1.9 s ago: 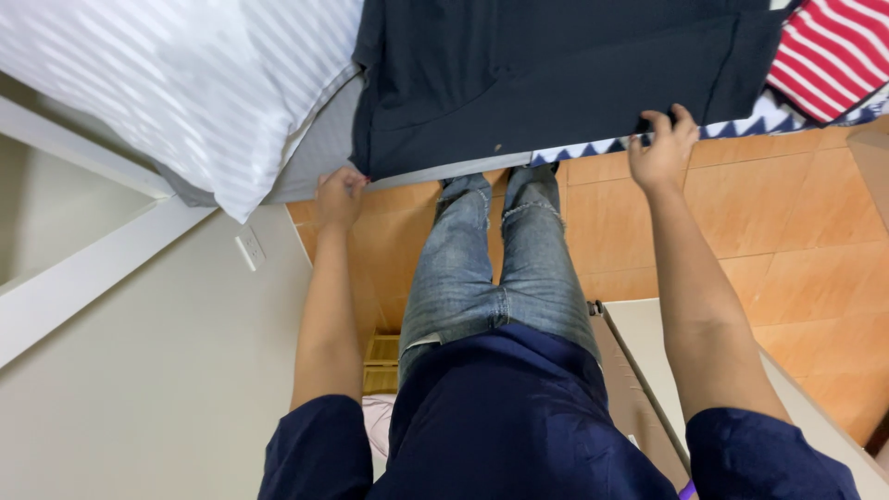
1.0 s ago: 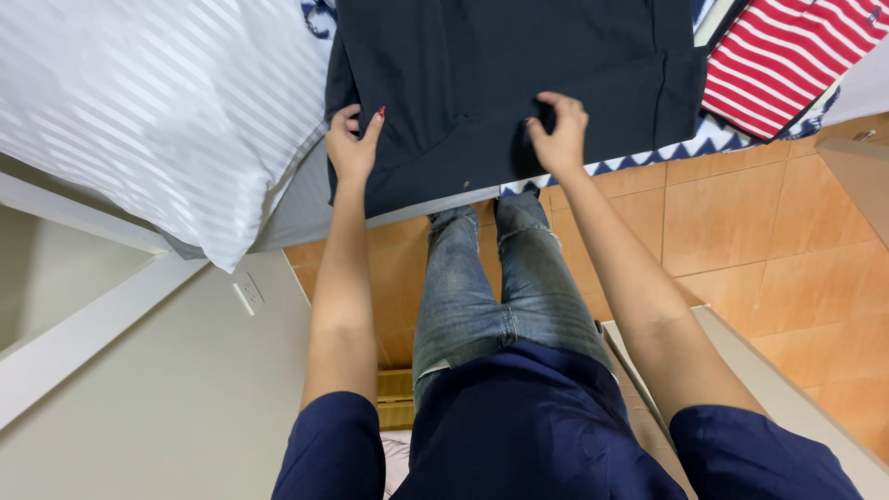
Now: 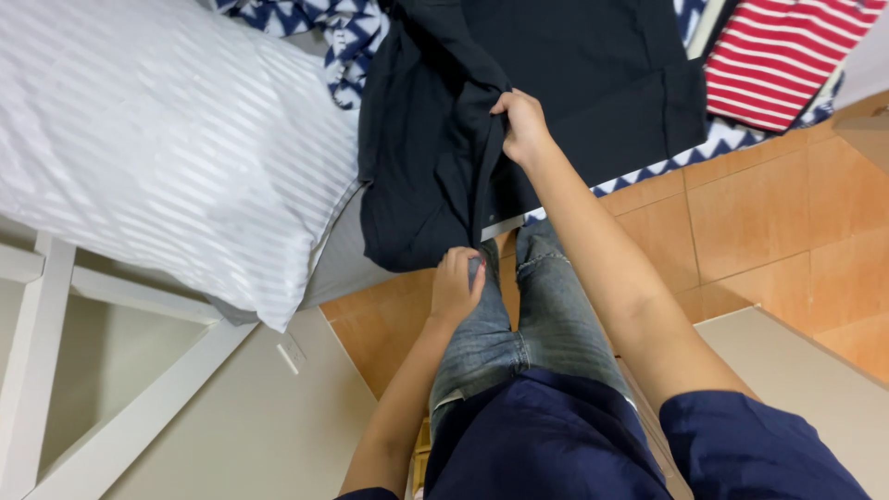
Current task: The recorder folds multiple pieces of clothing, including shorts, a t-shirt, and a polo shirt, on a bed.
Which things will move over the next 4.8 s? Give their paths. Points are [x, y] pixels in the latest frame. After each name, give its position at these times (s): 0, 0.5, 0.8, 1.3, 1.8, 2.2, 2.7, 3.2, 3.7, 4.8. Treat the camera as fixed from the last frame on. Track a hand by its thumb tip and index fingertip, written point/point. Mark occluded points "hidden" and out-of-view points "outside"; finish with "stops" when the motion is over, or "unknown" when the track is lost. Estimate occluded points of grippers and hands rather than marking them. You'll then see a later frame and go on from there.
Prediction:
black long-sleeved shirt: [521, 97] [534, 129] [564, 133] [569, 124] [565, 122] [572, 123] [575, 122] [573, 123] [587, 128] [584, 131]
left hand: [483, 265]/[474, 251] [468, 227]/[473, 217] [411, 248]/[442, 226] [450, 226]/[453, 216] [450, 231]/[451, 221] [452, 239]/[448, 227] [422, 234]/[426, 232] [423, 242]/[427, 246] [492, 187]/[476, 176] [572, 218]/[593, 182]
right hand: [496, 108]/[495, 101] [594, 139]/[582, 130] [704, 181]/[699, 166] [741, 160]/[722, 153] [759, 149]/[761, 135] [789, 126]/[791, 115] [777, 130]/[787, 114] [781, 124]/[790, 106] [782, 124]/[788, 114] [641, 186]/[645, 142]

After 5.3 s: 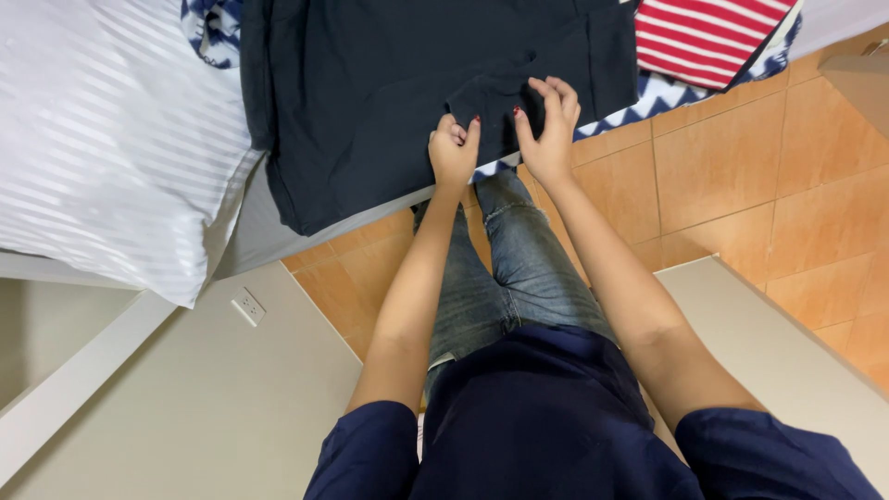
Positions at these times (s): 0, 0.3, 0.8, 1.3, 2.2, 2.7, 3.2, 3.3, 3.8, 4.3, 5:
black long-sleeved shirt: [433, 69] [405, 81] [384, 91] [393, 75] [414, 47] [402, 61] [441, 57] [437, 63] [421, 78] [414, 93] [394, 109]
left hand: [481, 121]/[461, 117] [563, 138]/[551, 117] [485, 163]/[480, 133] [359, 147]/[375, 144] [263, 14]/outside [225, 40]/[212, 21] [271, 149]/[263, 147] [274, 162]/[268, 160] [301, 181]/[284, 169] [249, 189]/[247, 174] [215, 135]/[237, 136]
right hand: [520, 111]/[531, 81] [572, 86]/[566, 80] [605, 79]/[616, 60] [556, 101]/[562, 86] outside outside [579, 42]/outside [583, 36]/outside [470, 71]/[469, 43] [330, 93]/[330, 78] [378, 179]/[349, 140]

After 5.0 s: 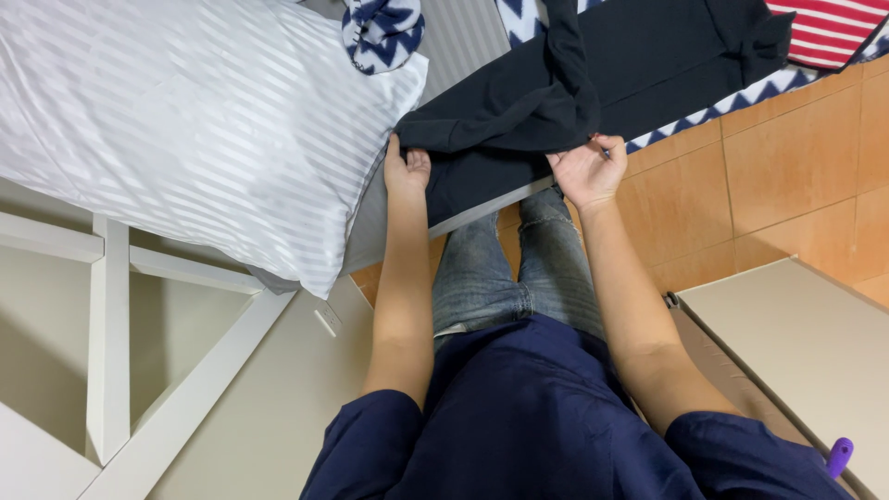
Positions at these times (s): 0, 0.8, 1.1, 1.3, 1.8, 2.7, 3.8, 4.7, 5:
black long-sleeved shirt: [583, 86] [581, 90] [578, 94] [583, 95] [595, 97] [597, 101] [591, 106] [587, 86] [579, 81]
white striped pillow: [208, 128] [208, 128] [208, 128] [208, 128] [208, 128] [186, 90] [220, 78] stops
left hand: [390, 131]/[402, 134] [360, 135]/[365, 136] [377, 127]/[363, 139] [371, 142]/[367, 154] [412, 163]/[387, 170] [261, 122]/[260, 111] [423, 159]/[422, 152] [457, 141]/[430, 127] [446, 140]/[431, 135]
right hand: [602, 133]/[570, 103] [571, 110]/[565, 100] [547, 154]/[553, 148] [551, 151]/[550, 149] [546, 137]/[568, 131] [556, 156]/[568, 141] [601, 122]/[616, 116] [629, 35]/[646, 36] outside/[717, 8]

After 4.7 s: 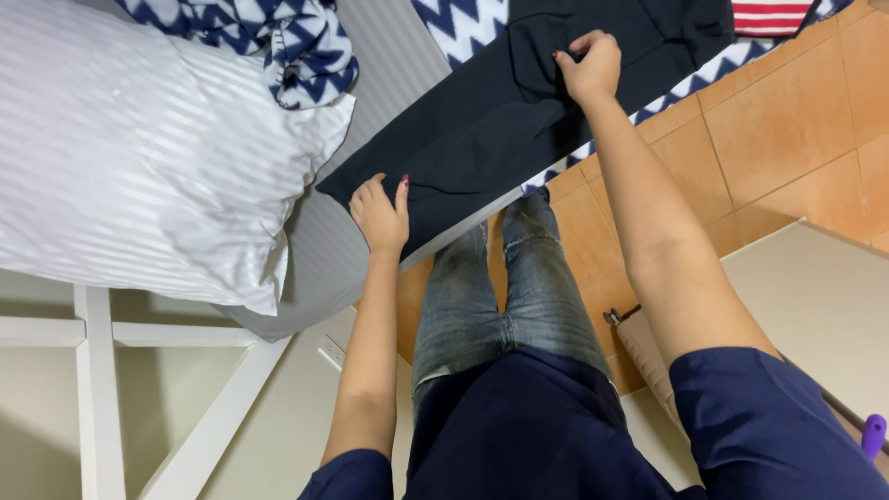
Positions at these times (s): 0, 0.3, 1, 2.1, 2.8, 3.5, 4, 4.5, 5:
black long-sleeved shirt: [525, 108] [515, 107] [526, 106] [515, 117] [502, 129] [486, 143] [466, 182] [409, 228] [354, 243]
left hand: [408, 185]/[381, 176] [401, 183]/[387, 181] [388, 183]/[388, 190] [392, 184]/[386, 193] [496, 200]/[458, 141] [502, 204]/[468, 147] [546, 151]/[508, 117] [466, 168]/[450, 130] [352, 266]/[371, 226]
right hand: [560, 49]/[577, 46] [632, 4]/[636, 12] outside outside [681, 7]/outside [638, 72]/[676, 70] [609, 113]/[601, 107] [512, 186]/[502, 165] [374, 308]/[345, 280]

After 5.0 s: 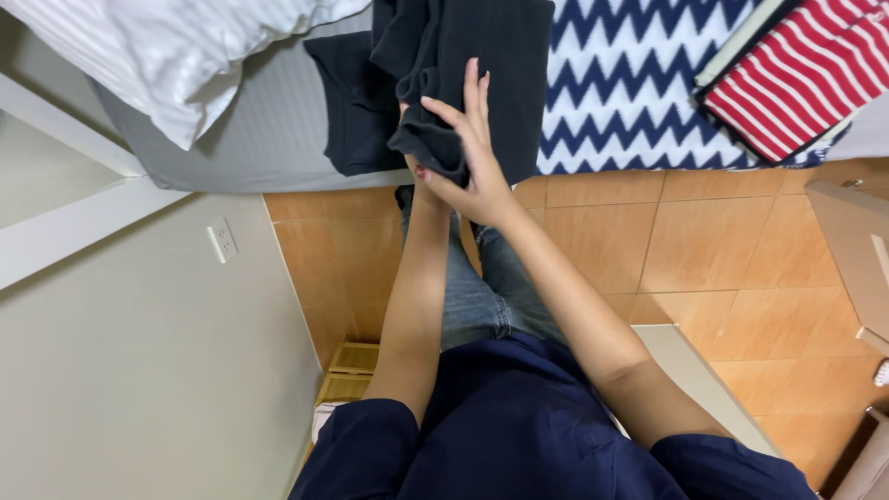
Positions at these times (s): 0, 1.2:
black long-sleeved shirt: [444, 86] [420, 65]
left hand: [402, 114]/[458, 91] [349, 100]/[340, 87]
right hand: [420, 166]/[427, 108] [367, 133]/[346, 96]

